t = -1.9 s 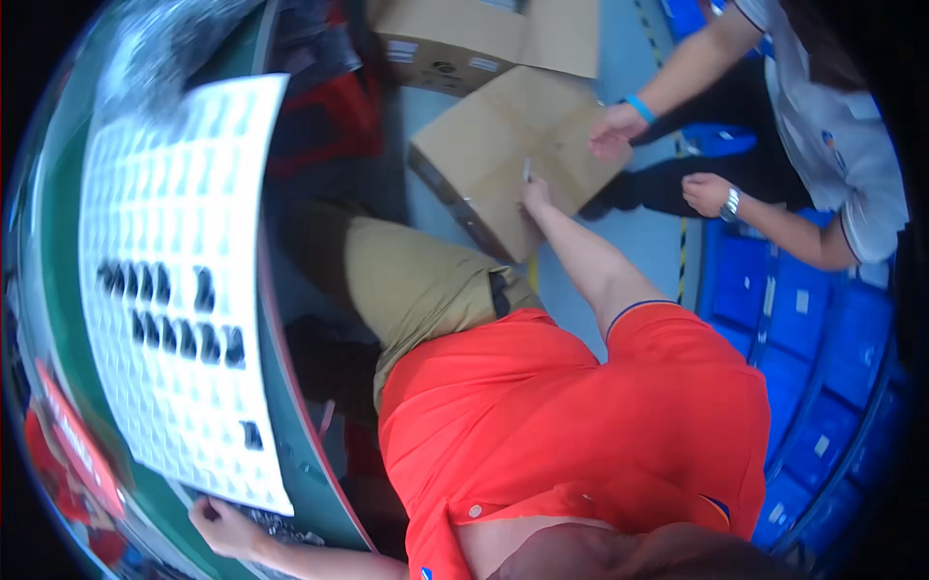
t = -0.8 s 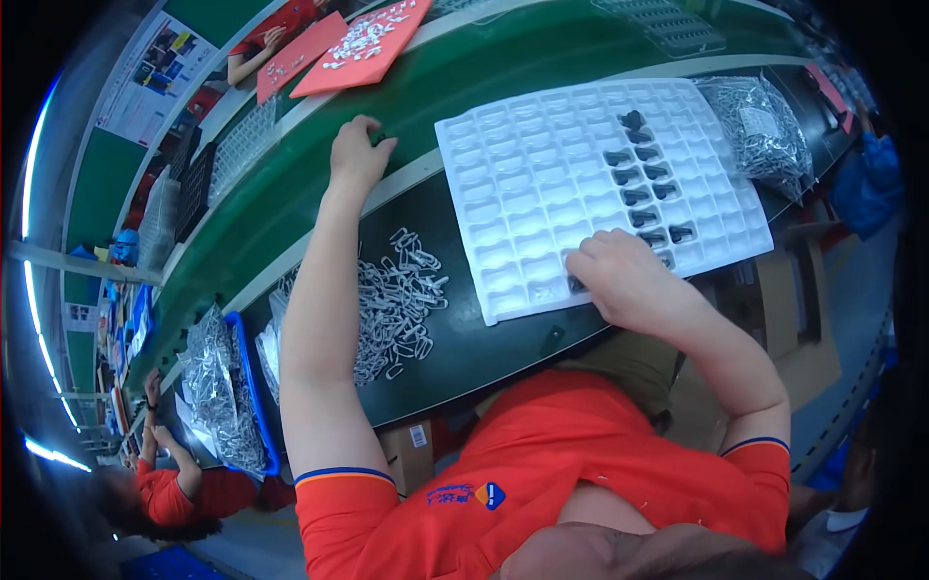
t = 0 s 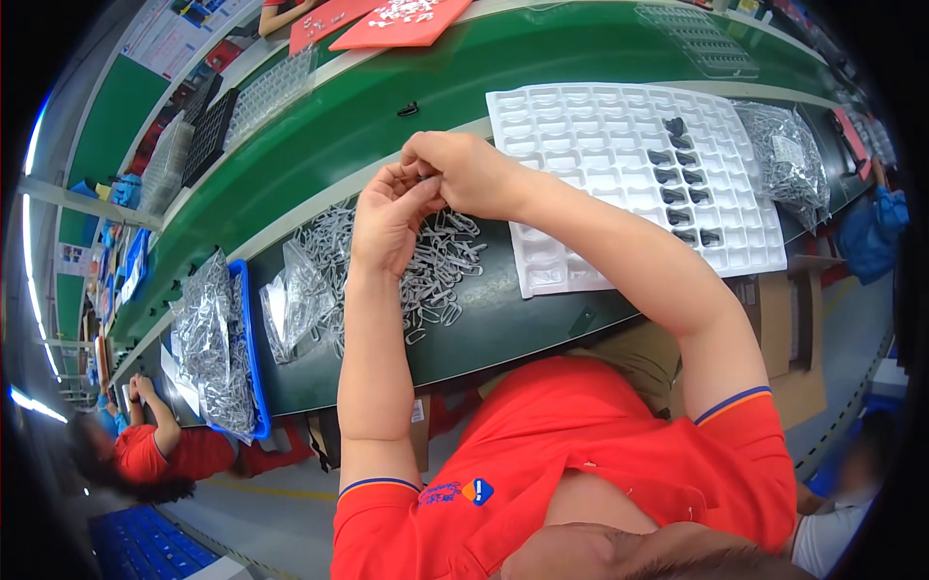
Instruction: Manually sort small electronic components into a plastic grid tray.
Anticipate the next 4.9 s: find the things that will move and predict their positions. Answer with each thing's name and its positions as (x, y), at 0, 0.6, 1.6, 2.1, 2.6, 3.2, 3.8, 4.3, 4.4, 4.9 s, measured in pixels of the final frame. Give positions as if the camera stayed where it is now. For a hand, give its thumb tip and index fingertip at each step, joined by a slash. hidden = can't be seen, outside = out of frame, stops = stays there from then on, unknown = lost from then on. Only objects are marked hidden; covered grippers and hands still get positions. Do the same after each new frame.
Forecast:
small black plastic part: (425, 175) (393, 165) (444, 171) (435, 188) (441, 191) (443, 183) (413, 119) (417, 119) (419, 120) (427, 121)
clear plastic grid tray: (697, 41) (697, 41) (697, 41) (698, 33) outside outside outside stops
left hand: (426, 173)/(422, 166) (389, 167)/(385, 163) (436, 181)/(438, 164) (429, 196)/(427, 183) (435, 205)/(434, 189) (432, 209)/(436, 195) (400, 130)/(402, 125) (446, 105)/(441, 90) (487, 114)/(486, 99) (640, 149)/(645, 147)
right hand: (428, 178)/(415, 163) (447, 199)/(445, 194) (450, 174)/(451, 163) (652, 48)/(655, 49) (658, 27)/(658, 27) outside (522, 124)/(516, 116) (454, 220)/(448, 211) (442, 229)/(434, 217) (435, 229)/(430, 206)

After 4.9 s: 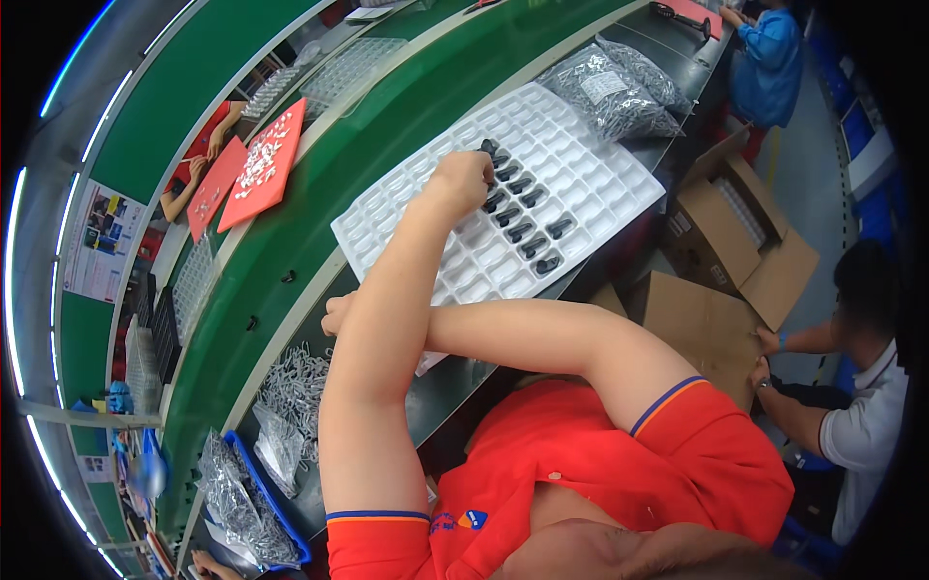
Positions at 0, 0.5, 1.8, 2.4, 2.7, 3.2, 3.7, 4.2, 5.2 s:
small black plastic part: (486, 149) (388, 192) (306, 311) (290, 281) (278, 298) (261, 326) stops
small black plastic part: hidden hidden hidden hidden hidden hidden (331, 294) (336, 299) (313, 252)
gray plastic loop clip: hidden hidden hidden hidden hidden (507, 200) (332, 256) (341, 302) hidden
left hand: (478, 184)/(482, 178) (419, 178)/(417, 170) (339, 314)/(332, 300) (290, 282)/(289, 270) (372, 195)/(371, 182) (507, 201)/(500, 196) (342, 296)/(336, 294) (348, 308)/(337, 294) (315, 256)/(309, 243)
right hand: (349, 345)/(337, 329) (350, 321)/(346, 311) (342, 301)/(345, 297) (362, 336)/(365, 333) (370, 325)/(369, 321) (519, 198)/(507, 192) (342, 253)/(344, 255) (348, 293)/(351, 289) (370, 335)/(359, 337)

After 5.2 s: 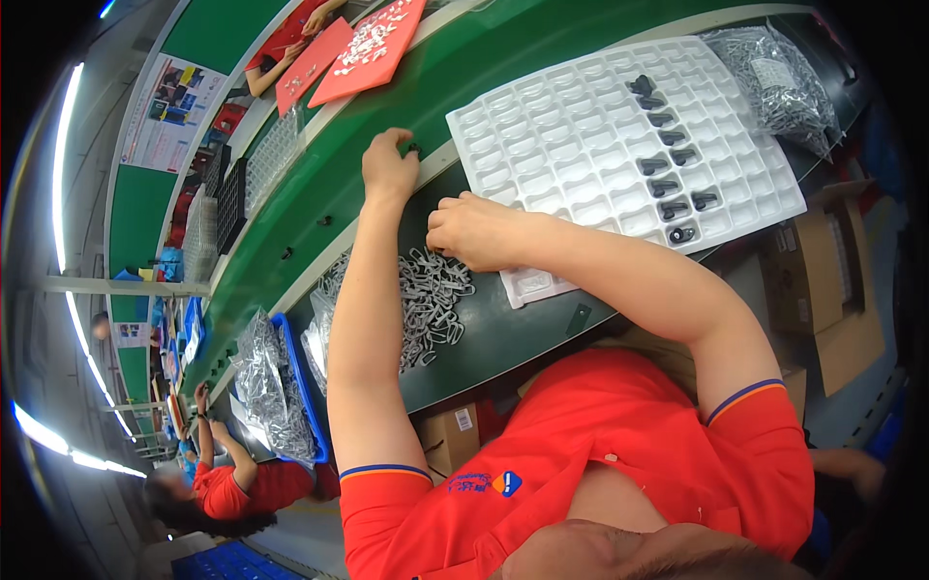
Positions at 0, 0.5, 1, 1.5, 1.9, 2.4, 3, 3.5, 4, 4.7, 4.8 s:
small black plastic part: (412, 148) (385, 176) stops
small black plastic part: (642, 86) (642, 86) (549, 106) (432, 149) (425, 203) (426, 201) (428, 214) (399, 153) hidden hidden hidden
small black plastic part: hidden hidden hidden (643, 88) (643, 88) (643, 88) (643, 88) (643, 88) (643, 88) (565, 44) (540, 63)
left hand: (414, 152)/(410, 138) (629, 93)/(631, 80) (643, 95)/(642, 88) (436, 155)/(433, 144) (425, 207)/(424, 196) (435, 215)/(426, 196) (428, 221)/(427, 208) (396, 160)/(393, 146) (614, 88)/(615, 74) (564, 46)/(560, 48) (461, 39)/(455, 43)
right hand: (459, 249)/(446, 249) (417, 262)/(397, 241) (450, 267)/(437, 256) (454, 259)/(447, 250) (450, 211)/(447, 208) (442, 195)/(445, 194) (441, 215)/(444, 208) (451, 247)/(453, 240) (422, 222)/(413, 208) (436, 199)/(428, 184) (391, 213)/(380, 199)

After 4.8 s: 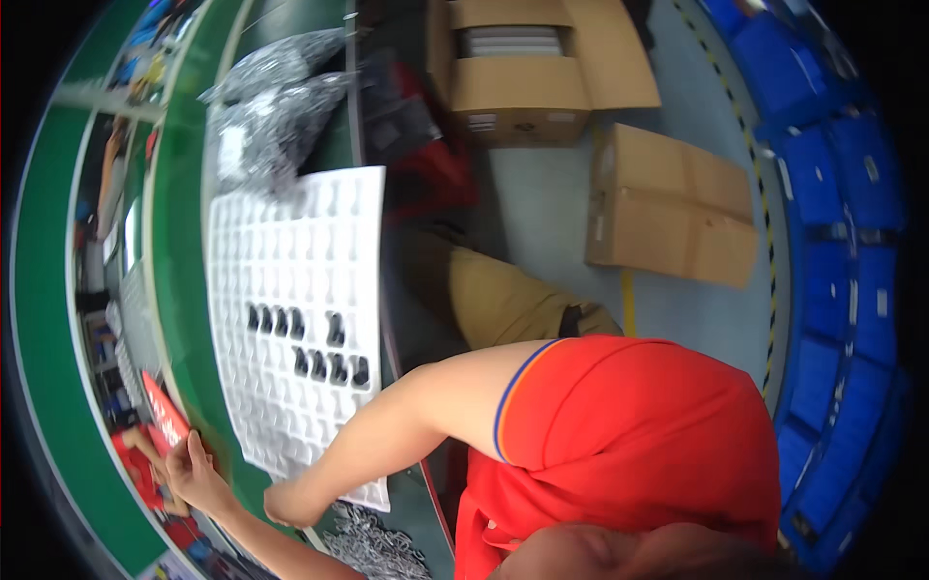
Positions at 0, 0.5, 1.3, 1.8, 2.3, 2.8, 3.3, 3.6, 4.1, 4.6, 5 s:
small black plastic part: (216, 380) (291, 503) (302, 493) (293, 485) (287, 489) stops
small black plastic part: (266, 318) (266, 318) (266, 318) (266, 318) (266, 318) (270, 288) (236, 485) (296, 516) (294, 519) (287, 510) hidden
left hand: (188, 436)/(191, 438) (297, 510)/(290, 508) (304, 503)/(291, 498) (295, 502)/(285, 499) (257, 468)/(244, 464) (269, 295)/(261, 287) (239, 484)/(237, 483) (300, 508)/(292, 504) (308, 503)/(293, 497) (297, 505)/(286, 502) (256, 480)/(245, 477)
right hand: (303, 519)/(292, 518) (284, 505)/(284, 502) (297, 496)/(294, 492) (319, 501)/(311, 496) (374, 499)/(367, 502) (323, 523)/(309, 524) (296, 500)/(294, 501) (295, 504)/(294, 499) (297, 499)/(296, 493) (321, 500)/(312, 498) (354, 511)/(350, 509)

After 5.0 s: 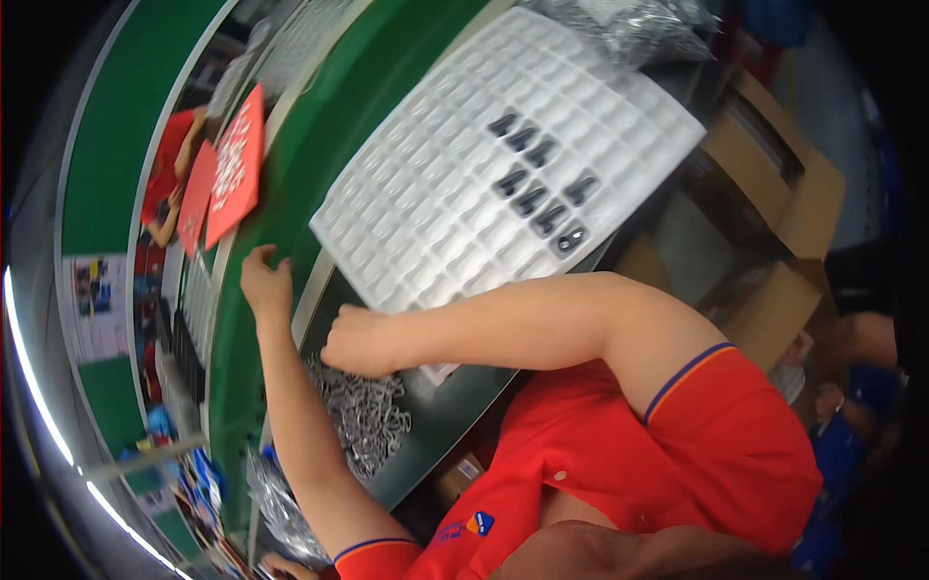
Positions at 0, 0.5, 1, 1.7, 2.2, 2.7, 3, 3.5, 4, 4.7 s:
small black plastic part: (505, 125) (516, 119) (283, 248) (319, 328) (326, 328) (281, 275) hidden hidden hidden (260, 343)
small black plastic part: (523, 138) (523, 138) (523, 138) (523, 138) (523, 138) (523, 138) (523, 138) (532, 137) (289, 287) (326, 336)
left hand: (277, 259)/(268, 248) (508, 122)/(508, 109) (277, 253)/(273, 250) (326, 333)/(314, 318) (329, 335)/(322, 320) (281, 290)/(274, 281) (331, 228)/(326, 210) (520, 140)/(520, 133) (292, 290)/(287, 285) (336, 342)/(324, 329)
right hand: (361, 363)/(355, 358) (333, 374)/(309, 352) (345, 350)/(338, 342) (328, 322)/(330, 316) (330, 319)/(334, 308) (396, 337)/(393, 329) (396, 356)/(385, 347) (351, 369)/(329, 346) (376, 338)/(372, 334) (333, 333)/(334, 329)

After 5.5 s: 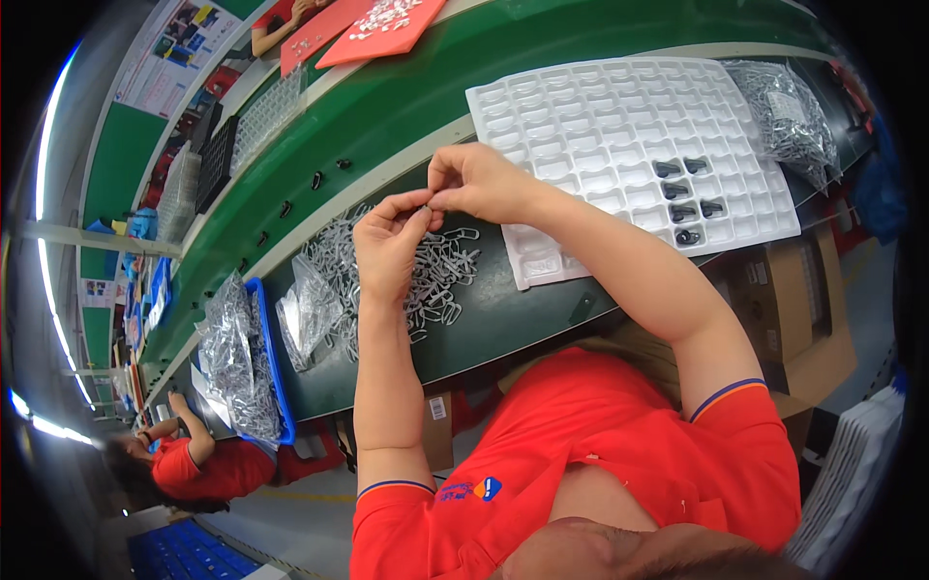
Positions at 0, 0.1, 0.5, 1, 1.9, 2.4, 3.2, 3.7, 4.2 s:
plastic bags of gray clips: (787, 116) (787, 116) (787, 116) (802, 133) (652, 7) (188, 347) (247, 331) (254, 342) (279, 340)
left hand: (428, 209)/(429, 194) (434, 199)/(434, 186) (386, 114)/(379, 96) (789, 182)/(792, 114) (676, 103)/(632, 18) (244, 362)/(190, 368) (311, 347)/(256, 347) (321, 351)/(262, 358) (531, 188)/(529, 170)
right hand: (434, 194)/(442, 193) (438, 195)/(447, 191) (739, 33)/(756, 33) (821, 136)/(812, 146) (734, 26)/(689, 3) (198, 312)/(190, 301) (272, 305)/(256, 264) (288, 325)/(262, 277) (650, 138)/(646, 136)

